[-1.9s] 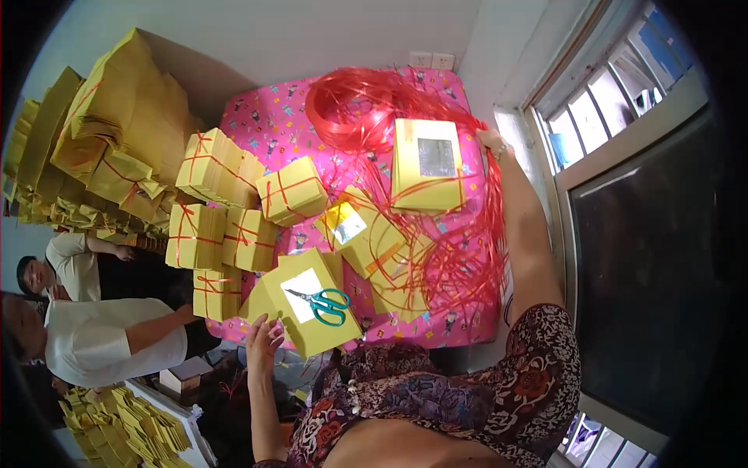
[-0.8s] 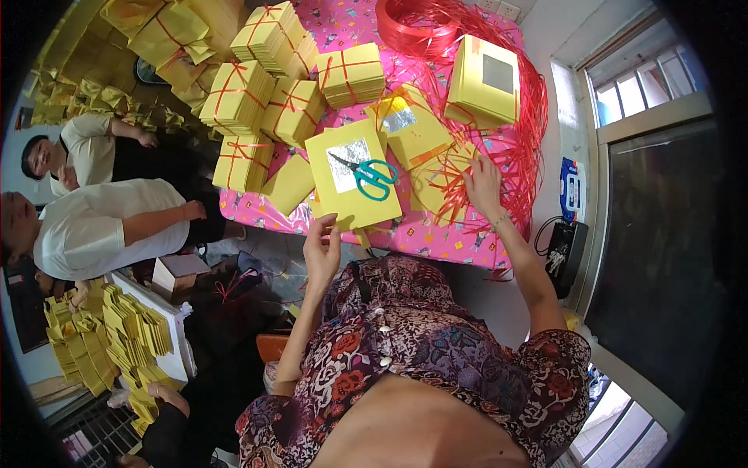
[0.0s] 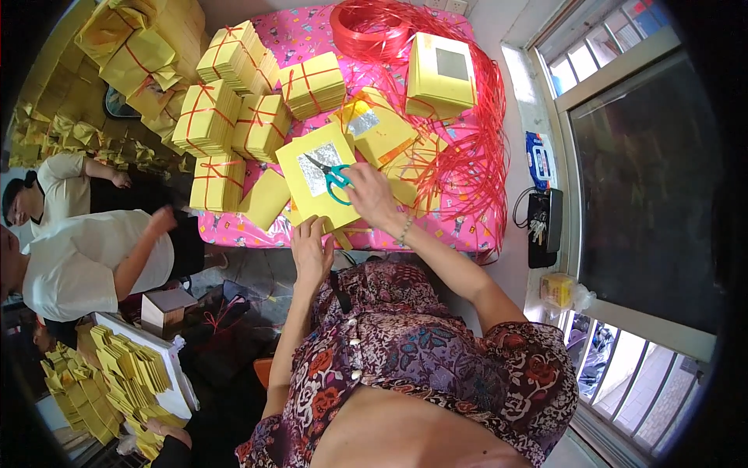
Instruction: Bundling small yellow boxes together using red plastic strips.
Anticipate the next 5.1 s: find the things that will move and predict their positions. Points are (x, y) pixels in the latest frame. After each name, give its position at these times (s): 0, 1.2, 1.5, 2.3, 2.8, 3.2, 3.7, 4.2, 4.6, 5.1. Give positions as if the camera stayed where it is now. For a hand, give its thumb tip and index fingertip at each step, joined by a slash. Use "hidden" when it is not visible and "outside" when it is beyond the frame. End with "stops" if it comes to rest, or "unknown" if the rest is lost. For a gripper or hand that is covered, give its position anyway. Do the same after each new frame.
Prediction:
long red plastic strip: hidden (386, 61) (354, 6) (272, 263) (270, 256) (272, 281) (316, 257) (346, 242) (339, 235) (323, 252)
left hand: (330, 240)/(325, 220) (299, 250)/(291, 237) (289, 222)/(284, 211) (186, 261)/(195, 248) (286, 262)/(313, 266) (235, 249)/(255, 239) (207, 246)/(207, 245) (192, 186)/(198, 182) (123, 209)/(124, 205) (161, 247)/(163, 249)
right hand: (350, 191)/(347, 178) (375, 53)/(380, 58) outside (336, 264)/(340, 271) (259, 215)/(244, 220) (297, 280)/(295, 280) (423, 258)/(421, 254) (477, 257)/(480, 254) (475, 255)/(478, 248) (460, 262)/(462, 253)

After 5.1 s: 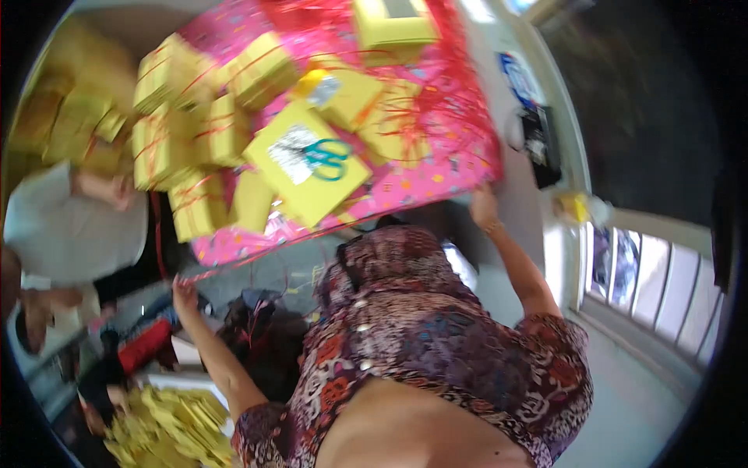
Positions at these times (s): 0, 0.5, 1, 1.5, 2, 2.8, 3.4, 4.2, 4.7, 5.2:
long red plastic strip: (333, 229) (322, 229) (324, 228) (317, 228) (187, 239) (261, 243) (265, 243) (254, 233) (209, 253) (214, 188)
left hand: (175, 276)/(178, 276) (203, 253)/(205, 250) (206, 254)/(209, 251) (202, 254)/(204, 250) (202, 258)/(200, 254) (214, 254)/(218, 248) (216, 255)/(218, 255) (260, 234)/(263, 228) (222, 260)/(222, 231) (231, 292)/(243, 298)
right hand: (475, 203)/(475, 193) (493, 189)/(492, 183) (497, 190)/(497, 187) (489, 171)/(492, 163) (216, 233)/(195, 236) (305, 232)/(301, 229) (317, 229)/(316, 227) (261, 232)/(254, 229) (211, 266)/(204, 267) (213, 3)/(203, 11)

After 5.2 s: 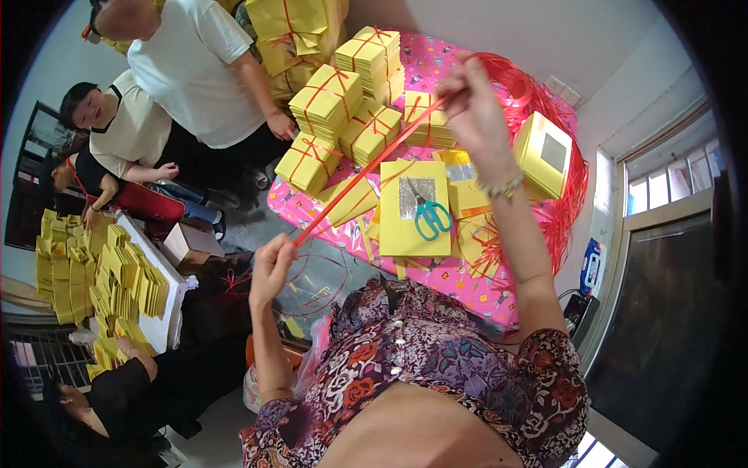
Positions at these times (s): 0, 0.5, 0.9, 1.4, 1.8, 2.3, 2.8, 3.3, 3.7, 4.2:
long red plastic strip: (368, 170) (411, 207) (330, 239) (312, 228) (348, 264) (378, 249) (357, 288) (367, 222) (370, 206) (366, 208)
left hand: (290, 245)/(292, 257) (256, 260)/(258, 270) (282, 252)/(277, 251) (296, 232)/(290, 225) (303, 242)/(312, 243) (286, 238)/(294, 238) (301, 226)/(314, 233) (364, 244)/(370, 255) (374, 224)/(376, 210) (362, 222)/(373, 227)
right hand: (475, 61)/(463, 58) (609, 129)/(606, 125) (429, 292)/(422, 284) (338, 239)/(348, 236) (378, 276)/(383, 269) (477, 248)/(483, 250) (454, 261)/(454, 249) (359, 195)/(348, 189) (367, 189)/(356, 191) (366, 198)/(354, 188)

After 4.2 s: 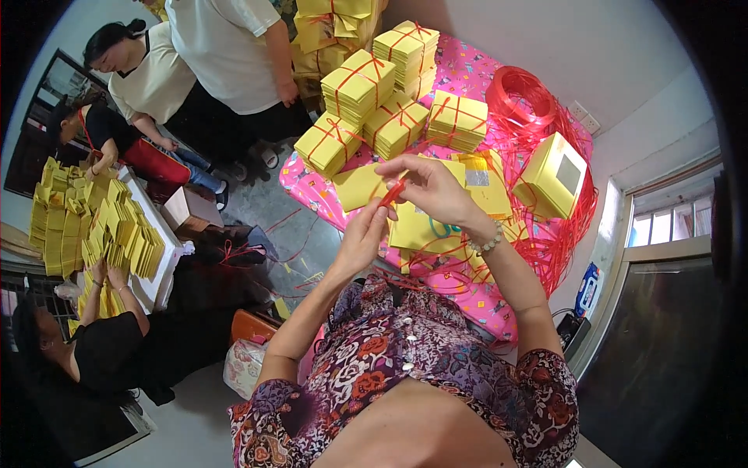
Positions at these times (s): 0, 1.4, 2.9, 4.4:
long red plastic strip: (392, 194) (398, 212) (412, 209) (361, 216)
left hand: (384, 209)/(393, 215) (297, 211)/(284, 196) (353, 221)/(356, 216) (342, 186)/(357, 197)
right hand: (394, 184)/(383, 172) (426, 209)/(434, 216) (470, 208)/(473, 211) (376, 219)/(360, 211)

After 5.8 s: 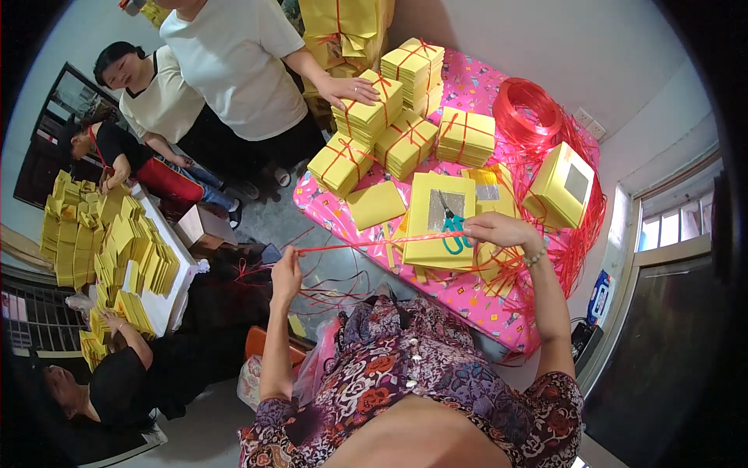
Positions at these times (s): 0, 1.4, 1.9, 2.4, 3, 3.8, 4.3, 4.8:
long red plastic strip: (380, 241) (390, 237) (406, 238) (412, 235) (403, 214) (354, 238) (390, 239) (390, 231)
left hand: (299, 259)/(300, 253) (376, 250)/(373, 222) (395, 250)/(396, 243) (403, 246)/(401, 245) (401, 228)/(404, 233) (299, 194)/(309, 206) (264, 238)/(254, 236) (336, 240)/(336, 242)
right hand: (463, 234)/(474, 244) (408, 237)/(414, 233) (422, 236)/(431, 236) (425, 232)/(432, 233) (421, 211)/(424, 211) (386, 240)/(376, 242) (431, 224)/(437, 233) (441, 224)/(448, 235)

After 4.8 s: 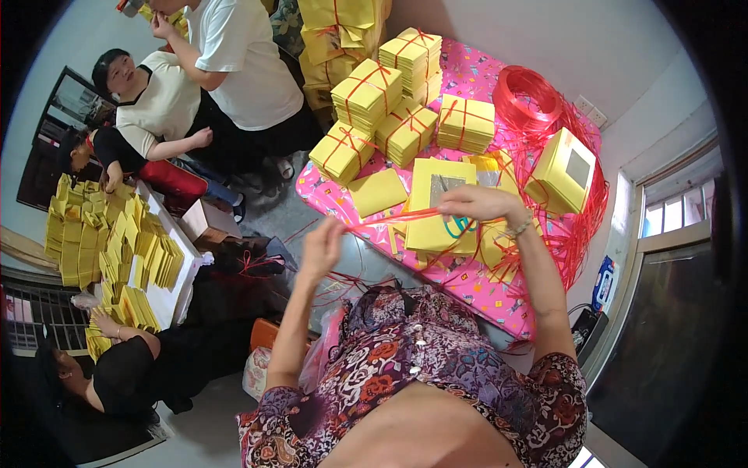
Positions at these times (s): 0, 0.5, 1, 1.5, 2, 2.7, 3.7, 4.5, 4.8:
long red plastic strip: (392, 218) (394, 217) (384, 217) (398, 216) (408, 213) (398, 190) (389, 236) (393, 221) (402, 215)
left hand: (338, 227)/(337, 230) (376, 220)/(373, 199) (323, 234)/(324, 230) (397, 227)/(397, 216) (411, 225)/(411, 212) (404, 201)/(411, 200) (273, 222)/(269, 220) (327, 226)/(324, 215) (393, 234)/(396, 212)
right hand: (442, 209)/(449, 221) (407, 212)/(418, 215) (455, 202)/(463, 208) (406, 217)/(415, 217) (413, 217)/(421, 215) (408, 192)/(401, 192) (430, 221)/(443, 232) (447, 211)/(457, 221) (413, 220)/(421, 226)

